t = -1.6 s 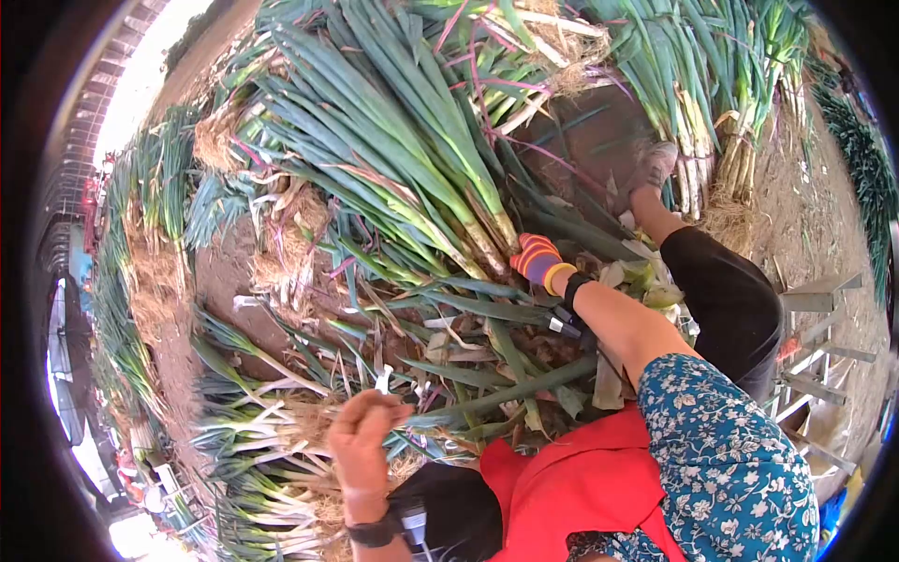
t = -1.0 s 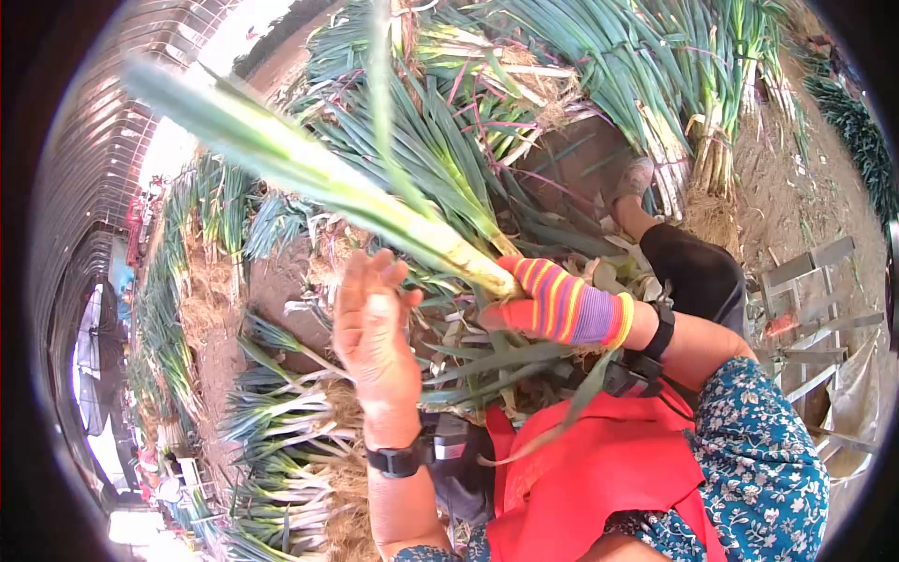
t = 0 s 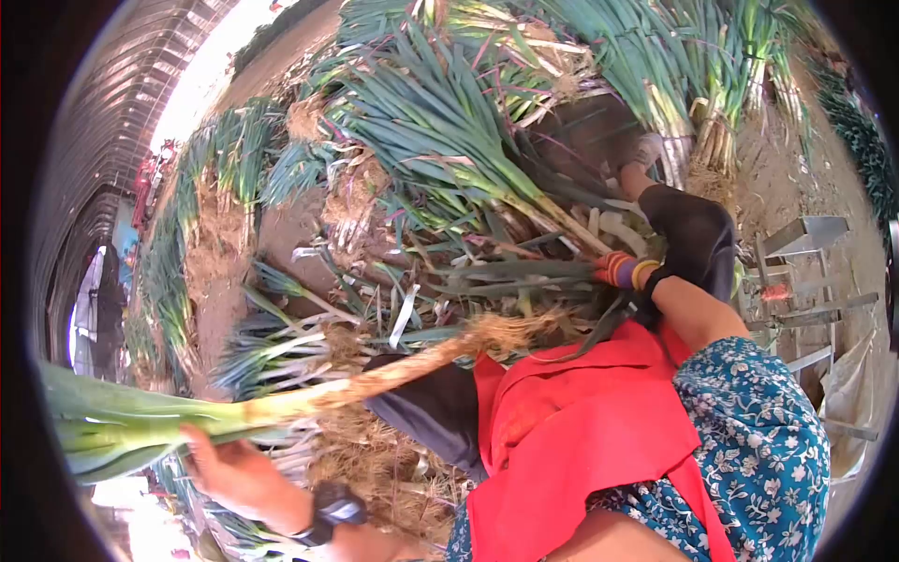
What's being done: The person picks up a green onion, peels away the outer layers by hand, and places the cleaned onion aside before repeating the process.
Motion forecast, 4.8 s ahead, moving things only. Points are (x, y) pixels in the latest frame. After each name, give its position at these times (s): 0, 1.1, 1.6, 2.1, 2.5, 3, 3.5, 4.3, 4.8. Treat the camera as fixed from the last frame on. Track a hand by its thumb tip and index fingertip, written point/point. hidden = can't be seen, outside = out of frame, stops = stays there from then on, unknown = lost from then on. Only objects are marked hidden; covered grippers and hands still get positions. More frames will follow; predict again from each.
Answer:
green onion: (232, 417) (366, 263) (374, 311) (391, 321) (369, 338) (376, 350) (388, 358) (406, 360) (384, 317)
left hand: (208, 417)/(206, 396) (474, 308)/(471, 301) (401, 303)/(384, 286) (387, 309)/(393, 307) (352, 340)/(350, 333) (364, 352)/(364, 339) (381, 360)/(383, 341) (404, 371)/(399, 340) (392, 312)/(403, 300)
right hand: (590, 275)/(590, 266) (520, 275)/(514, 254) (449, 322)/(431, 295) (472, 328)/(461, 307) (626, 243)/(616, 228) (482, 332)/(481, 313) (495, 327)/(490, 312) (504, 352)/(487, 323) (498, 314)/(495, 292)

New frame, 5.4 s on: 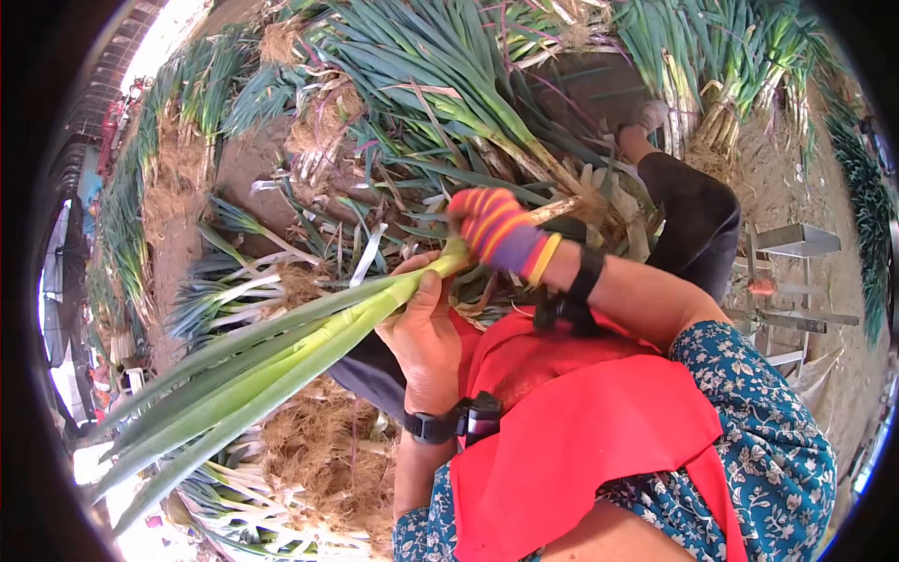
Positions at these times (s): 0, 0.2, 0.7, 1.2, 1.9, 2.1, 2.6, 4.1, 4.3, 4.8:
green onion: (414, 282) (387, 283) (400, 300) (390, 299) (358, 282) (346, 284) (347, 282) (268, 308) (254, 305) (299, 287)
left hand: (422, 273)/(423, 256) (399, 274)/(399, 257) (409, 308)/(401, 277) (388, 304)/(390, 279) (368, 277)/(381, 266) (350, 276)/(362, 268) (360, 269)/(360, 265) (224, 319)/(239, 302) (225, 293)/(241, 289) (274, 267)/(289, 274)
right hand: (463, 226)/(448, 216) (473, 230)/(468, 205) (545, 199)/(551, 188) (468, 299)/(452, 265) (491, 326)/(490, 320) (530, 309)/(524, 290) (459, 265)/(452, 233) (534, 229)/(512, 175) (507, 252)/(487, 229) (527, 275)/(529, 264)

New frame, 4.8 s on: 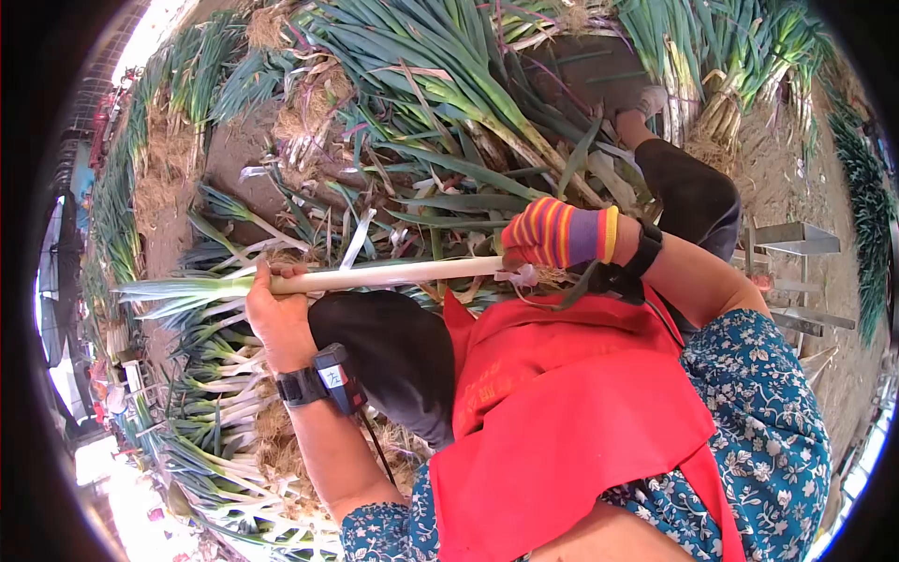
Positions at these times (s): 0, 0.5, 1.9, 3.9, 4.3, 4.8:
green onion: (281, 285) (280, 302) (260, 289) hidden hidden hidden
green onion: hidden hidden hidden (468, 105) (449, 75) (327, 64)
left hand: (257, 264)/(272, 270) (243, 293)/(253, 301) (221, 264)/(239, 250) (351, 159)/(355, 158) (472, 94)/(460, 88) (486, 248)/(487, 251)
right hand: (516, 269)/(519, 258) (549, 246)/(530, 203) (414, 164)/(411, 173) (536, 157)/(551, 155) (520, 167)/(519, 162) (466, 155)/(462, 136)

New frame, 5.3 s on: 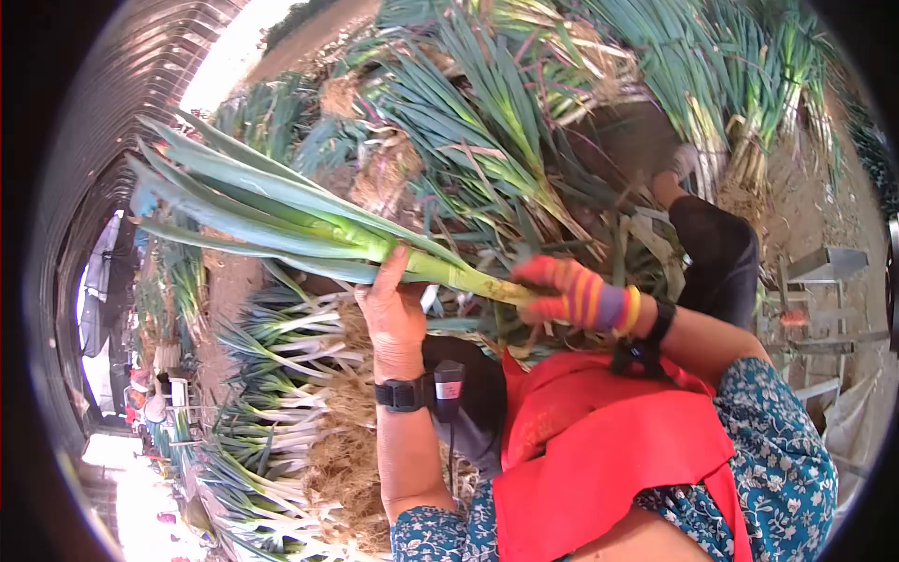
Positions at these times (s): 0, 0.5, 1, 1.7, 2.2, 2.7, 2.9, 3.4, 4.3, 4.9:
green onion: (400, 257) (403, 293) (377, 288) (391, 282) (397, 292) (401, 292) (391, 295) (372, 315) (378, 343) (376, 333)
left hand: (402, 251)/(391, 234) (397, 272)/(386, 264) (354, 283)/(355, 276) (350, 269)/(387, 263) (354, 273)/(386, 272) (345, 276)/(388, 264) (331, 285)/(377, 268) (307, 312)/(345, 296) (308, 342)/(325, 337) (313, 332)/(330, 328)
right hand: (525, 314)/(513, 277) (488, 340)/(475, 315) (584, 265)/(584, 219) (509, 311)/(509, 307) (509, 314)/(505, 302) (516, 309)/(516, 303) (505, 310)/(505, 307) (565, 290)/(561, 281) (562, 296)/(563, 291) (536, 306)/(528, 296)

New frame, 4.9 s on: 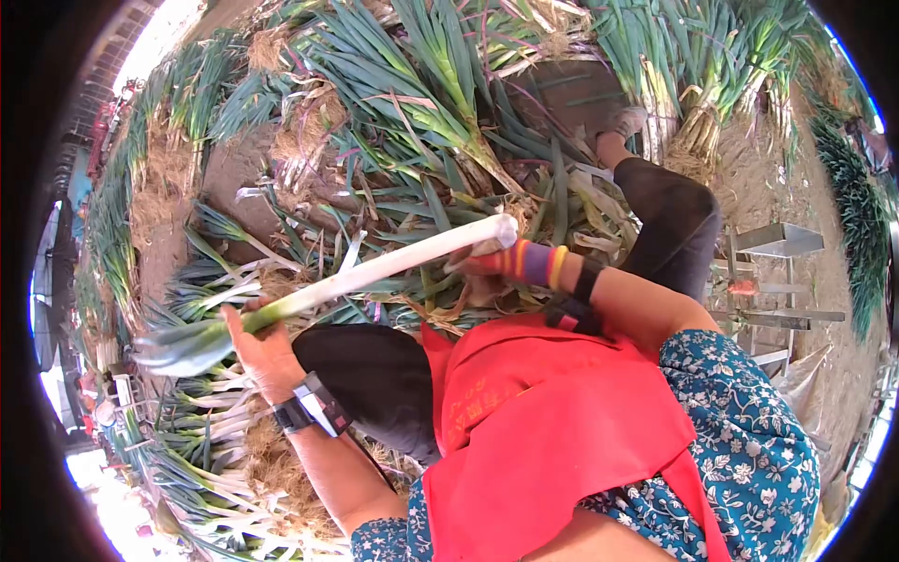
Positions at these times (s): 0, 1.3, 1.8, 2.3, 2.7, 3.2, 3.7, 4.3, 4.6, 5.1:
green onion: (288, 305) (261, 260) (212, 214) hidden hidden hidden hidden hidden hidden hidden
green onion: hidden (452, 131) (430, 138) (403, 142) (361, 186) (262, 238) (313, 196) (328, 46) (289, 92) (314, 228)
left hand: (222, 310)/(241, 304) (244, 251)/(249, 260) (340, 187)/(342, 176) (450, 171)/(435, 150) (400, 207)/(374, 176) (257, 244)/(237, 216) (315, 195)/(310, 180) (507, 292)/(505, 280) (416, 223)/(413, 210) (329, 213)/(328, 210)
right hand: (466, 266)/(457, 254) (519, 176)/(522, 157) (467, 187)/(469, 177) (421, 92)/(422, 53) (488, 54)/(473, 77) (584, 202)/(586, 176) (483, 269)/(479, 241) (480, 201)/(466, 178) (489, 221)/(478, 187) (452, 249)/(435, 241)

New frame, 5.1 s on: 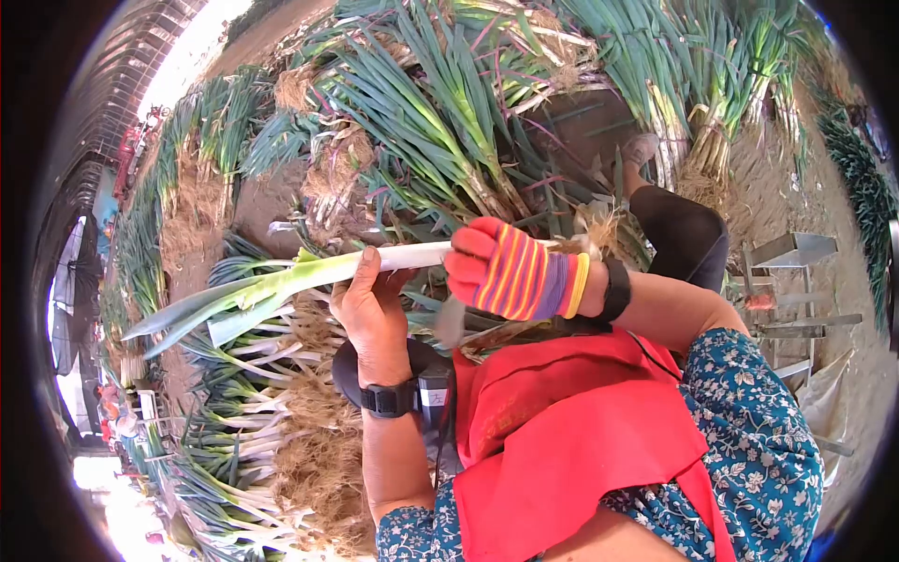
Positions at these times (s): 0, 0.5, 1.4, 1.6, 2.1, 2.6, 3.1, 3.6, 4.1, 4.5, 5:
green onion: (351, 264) (318, 294) (306, 266) (283, 239) (328, 300) (362, 310) (329, 336) (354, 308) (329, 347) (328, 335) (358, 333)
left hand: (366, 252)/(364, 249) (329, 273)/(327, 275) (393, 286)/(382, 268) (472, 302)/(469, 308) (369, 280)/(377, 271) (392, 281)/(402, 277) (342, 314)/(351, 300) (349, 306)/(343, 293) (348, 339)/(333, 328) (348, 333)/(328, 315) (388, 312)/(391, 304)
right hand: (474, 283)/(459, 276) (535, 261)/(522, 230) (498, 322)/(491, 303) (478, 302)/(463, 271) (479, 294)/(460, 262) (466, 282)/(464, 271) (588, 182)/(593, 173) (504, 248)/(500, 234) (619, 193)/(615, 187) (555, 203)/(553, 186) (481, 303)/(463, 274)

